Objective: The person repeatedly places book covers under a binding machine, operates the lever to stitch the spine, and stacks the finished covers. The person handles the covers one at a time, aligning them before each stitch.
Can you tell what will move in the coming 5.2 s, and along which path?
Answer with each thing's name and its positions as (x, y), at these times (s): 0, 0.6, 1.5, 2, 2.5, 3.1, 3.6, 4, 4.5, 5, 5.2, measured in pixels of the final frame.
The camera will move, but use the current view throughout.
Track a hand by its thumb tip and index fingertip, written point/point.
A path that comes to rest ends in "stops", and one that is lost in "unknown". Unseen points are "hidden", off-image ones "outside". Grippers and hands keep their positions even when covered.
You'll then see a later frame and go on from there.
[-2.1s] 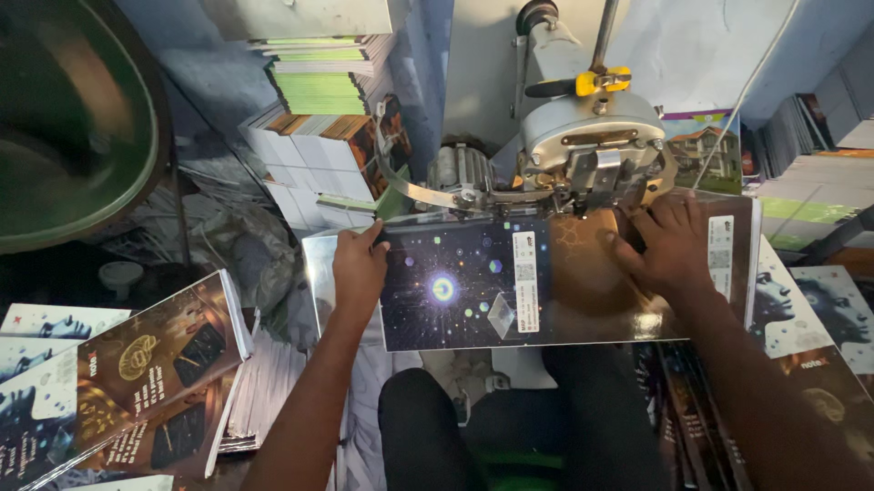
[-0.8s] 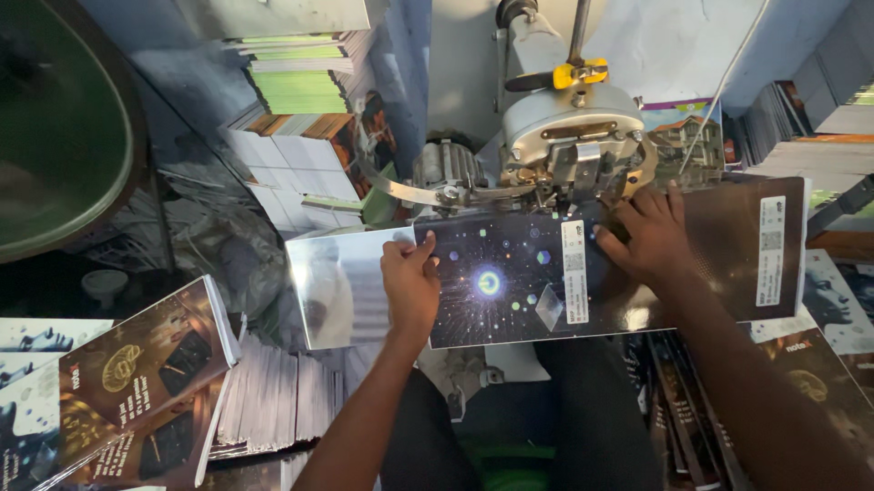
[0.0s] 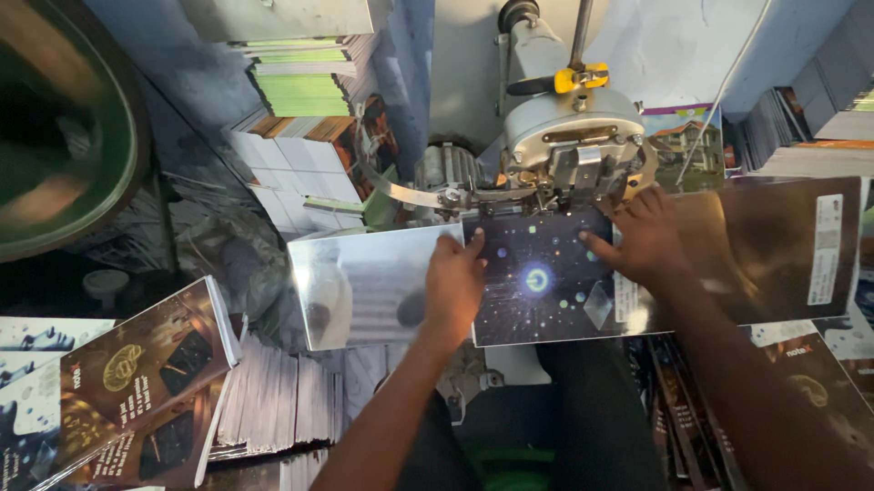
long blue and brown notebook with cover: (655, 263) (669, 263) (712, 257) (712, 260) (725, 257) (772, 251) (840, 273) outside outside (814, 374) (869, 379)
left hand: (482, 259)/(482, 232) (495, 260)/(495, 230) (531, 277)/(535, 236) (532, 277)/(537, 235) (535, 275)/(540, 236) (539, 275)/(548, 241) (536, 275)/(544, 243) (539, 280)/(547, 246) stops
right hand: (585, 241)/(601, 200) (599, 238)/(616, 210) (601, 242)/(616, 210) (601, 241)/(612, 204) (647, 246)/(634, 202) (745, 230)/(722, 181) (868, 275)/outside outside (873, 346)/outside (761, 365)/(770, 326) (768, 326)/(779, 287)

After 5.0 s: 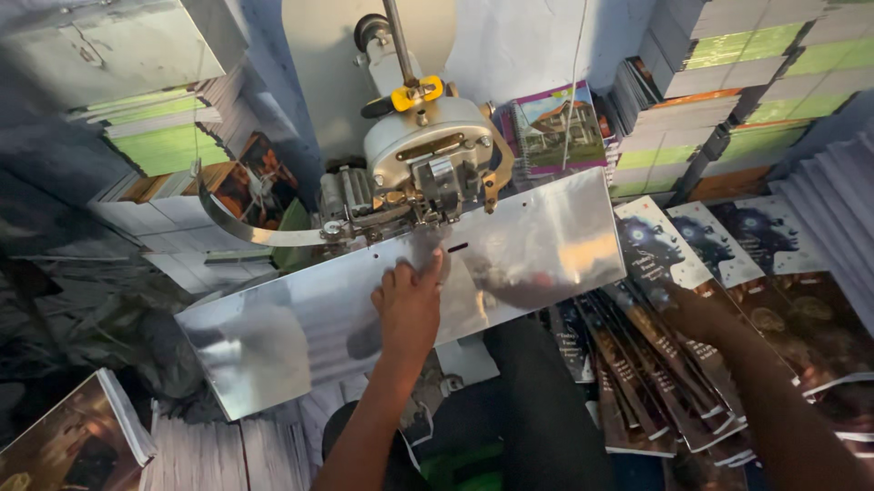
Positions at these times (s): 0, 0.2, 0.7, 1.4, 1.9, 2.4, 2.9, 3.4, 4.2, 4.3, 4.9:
long blue and brown notebook with cover: (703, 314) (738, 311) (715, 313) stops
long blue and brown notebook with cover: (71, 443) (71, 443) (71, 443) (71, 443) outside outside outside outside outside outside outside
left hand: (438, 292)/(440, 253) (440, 290)/(440, 254) (432, 310)/(426, 265) (181, 434)/(117, 416) (165, 453)/(85, 449) (148, 476)/(117, 459) outside outside (164, 486)/(150, 470) (141, 441)/(128, 429) (186, 364)/(182, 369)
right hand: (663, 316)/(664, 279) (657, 281)/(657, 244) (555, 255)/(555, 215) (450, 295)/(442, 252) (454, 295)/(445, 252) (452, 297)/(444, 256) (274, 454)/(282, 415) (164, 488)/(174, 484) (263, 436)/(245, 402) (274, 425)/(255, 396) (329, 364)/(317, 341)

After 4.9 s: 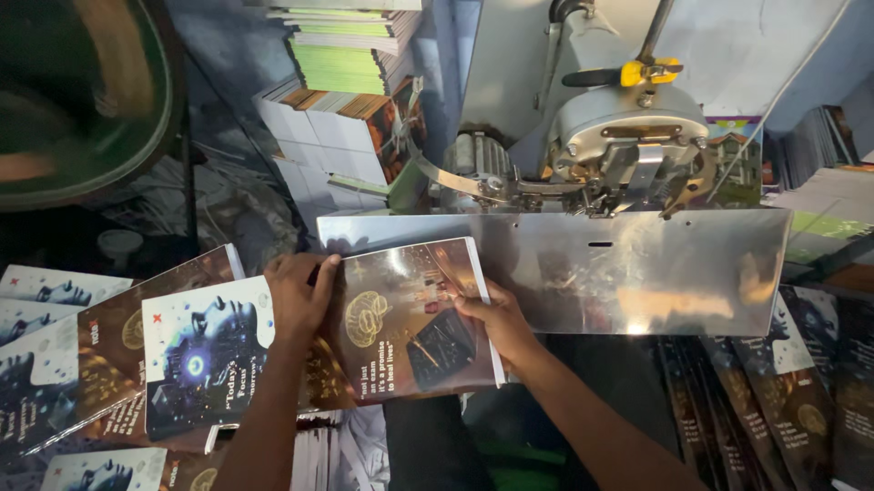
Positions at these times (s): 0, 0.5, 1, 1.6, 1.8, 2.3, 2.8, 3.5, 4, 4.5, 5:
long blue and brown notebook with cover: (300, 344) (304, 339) (330, 319) (343, 311) (345, 313) (356, 314) (386, 317) (365, 296) (323, 289) (287, 304) (261, 322)
left hand: (336, 259)/(327, 263) (331, 257)/(325, 259) (359, 241)/(354, 247) (351, 235)/(350, 242) (354, 236)/(351, 245) (362, 231)/(356, 237) (229, 248)/(213, 261) (61, 332)/(100, 303) (54, 323)/(32, 302) outside outside
right hand: (459, 304)/(448, 280) (463, 298)/(455, 280) (495, 283)/(485, 266) (500, 308)/(497, 275) (503, 331)/(492, 319) (519, 324)/(509, 310) (564, 324)/(554, 325) (553, 320)/(540, 313) (526, 315)/(523, 320) (549, 261)/(505, 293) (523, 267)/(503, 287)

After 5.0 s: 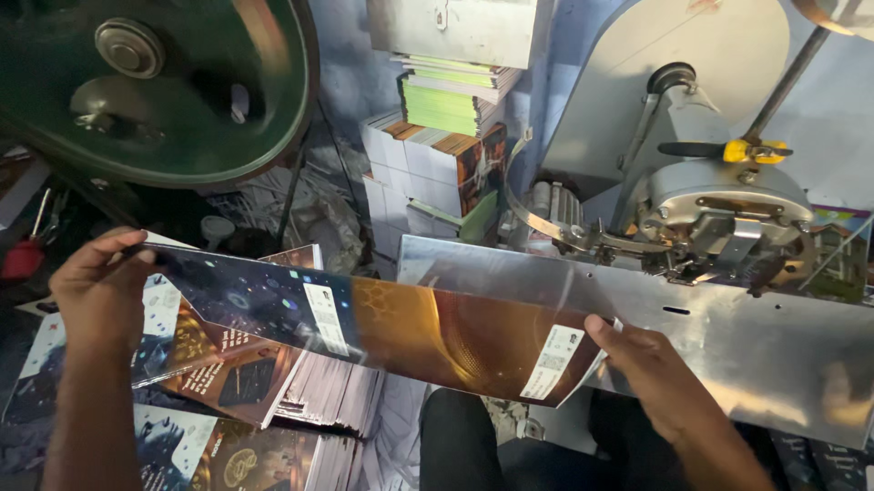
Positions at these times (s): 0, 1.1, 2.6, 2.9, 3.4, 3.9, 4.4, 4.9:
long blue and brown notebook with cover: (358, 321) (385, 276) (502, 307) (514, 308) (514, 312) (519, 313) (553, 320) (579, 325)
left hand: (147, 252)/(139, 238) (237, 188)/(244, 172) (371, 234)/(370, 216) (379, 234)/(377, 214) (381, 238)/(380, 217) (385, 235)/(382, 214) (414, 242)/(412, 222) (436, 248)/(436, 226)
right hand: (600, 322)/(573, 338) (564, 277)/(552, 280) (682, 303)/(733, 282) (695, 311)/(719, 278) (699, 321)/(720, 282) (703, 322)/(723, 282) (746, 326)/(768, 295) (780, 334)/(801, 298)

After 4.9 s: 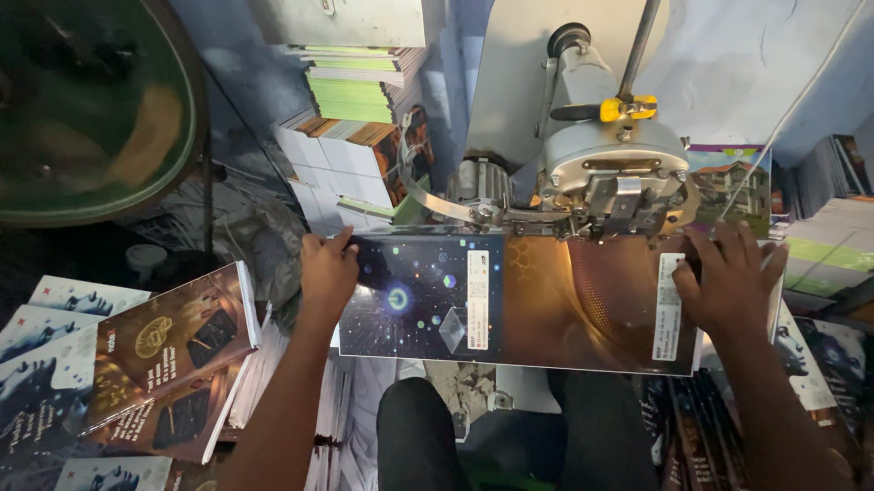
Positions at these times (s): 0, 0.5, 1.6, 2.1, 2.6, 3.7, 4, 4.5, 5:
long blue and brown notebook with cover: (503, 299) (507, 300) (570, 298) (572, 297) (617, 300) (648, 299) (670, 302) (699, 301) (707, 303)
left hand: (355, 250)/(351, 227) (359, 250)/(355, 230) (412, 267)/(407, 247) (415, 266)/(410, 246) (454, 275)/(451, 251) (483, 276)/(480, 250) (502, 280)/(498, 252) (524, 282)/(522, 253) (528, 281)/(527, 252)
right hand: (681, 271)/(693, 234) (664, 263)/(687, 240) (643, 263)/(661, 237) (635, 252)/(660, 229) (617, 260)/(634, 231) (598, 256)/(613, 230) (619, 256)/(644, 242) (645, 256)/(665, 228) (644, 255)/(669, 228)

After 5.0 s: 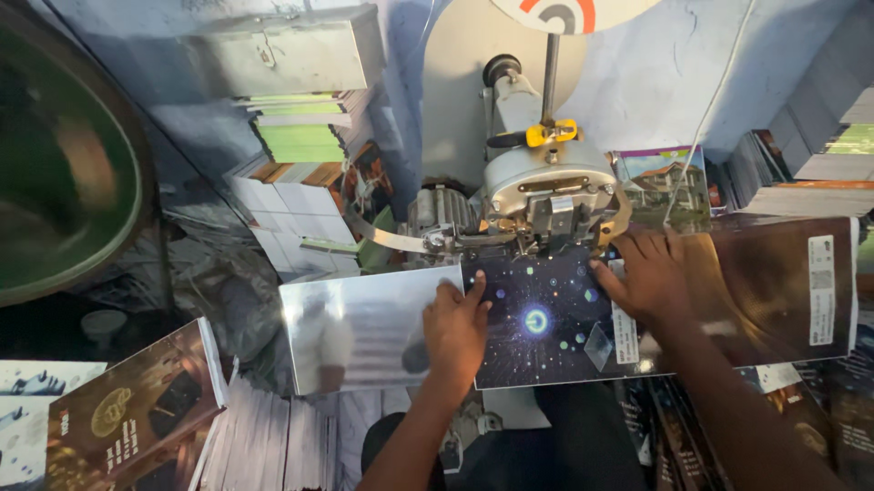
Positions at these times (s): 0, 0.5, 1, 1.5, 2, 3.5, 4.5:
long blue and brown notebook with cover: (655, 307) (660, 305) (682, 302) (701, 302) (697, 296) (817, 292) outside
left hand: (487, 304)/(482, 276) (496, 306)/(488, 275) (513, 311)/(505, 279) (530, 310)/(525, 281) (529, 309)/(522, 275) (538, 321)/(515, 275) (541, 322)/(522, 277)
right hand: (593, 266)/(614, 237) (553, 274)/(565, 246) (575, 271)/(586, 251) (593, 270)/(603, 243) (595, 268)/(602, 237) (780, 276)/(783, 253) outside

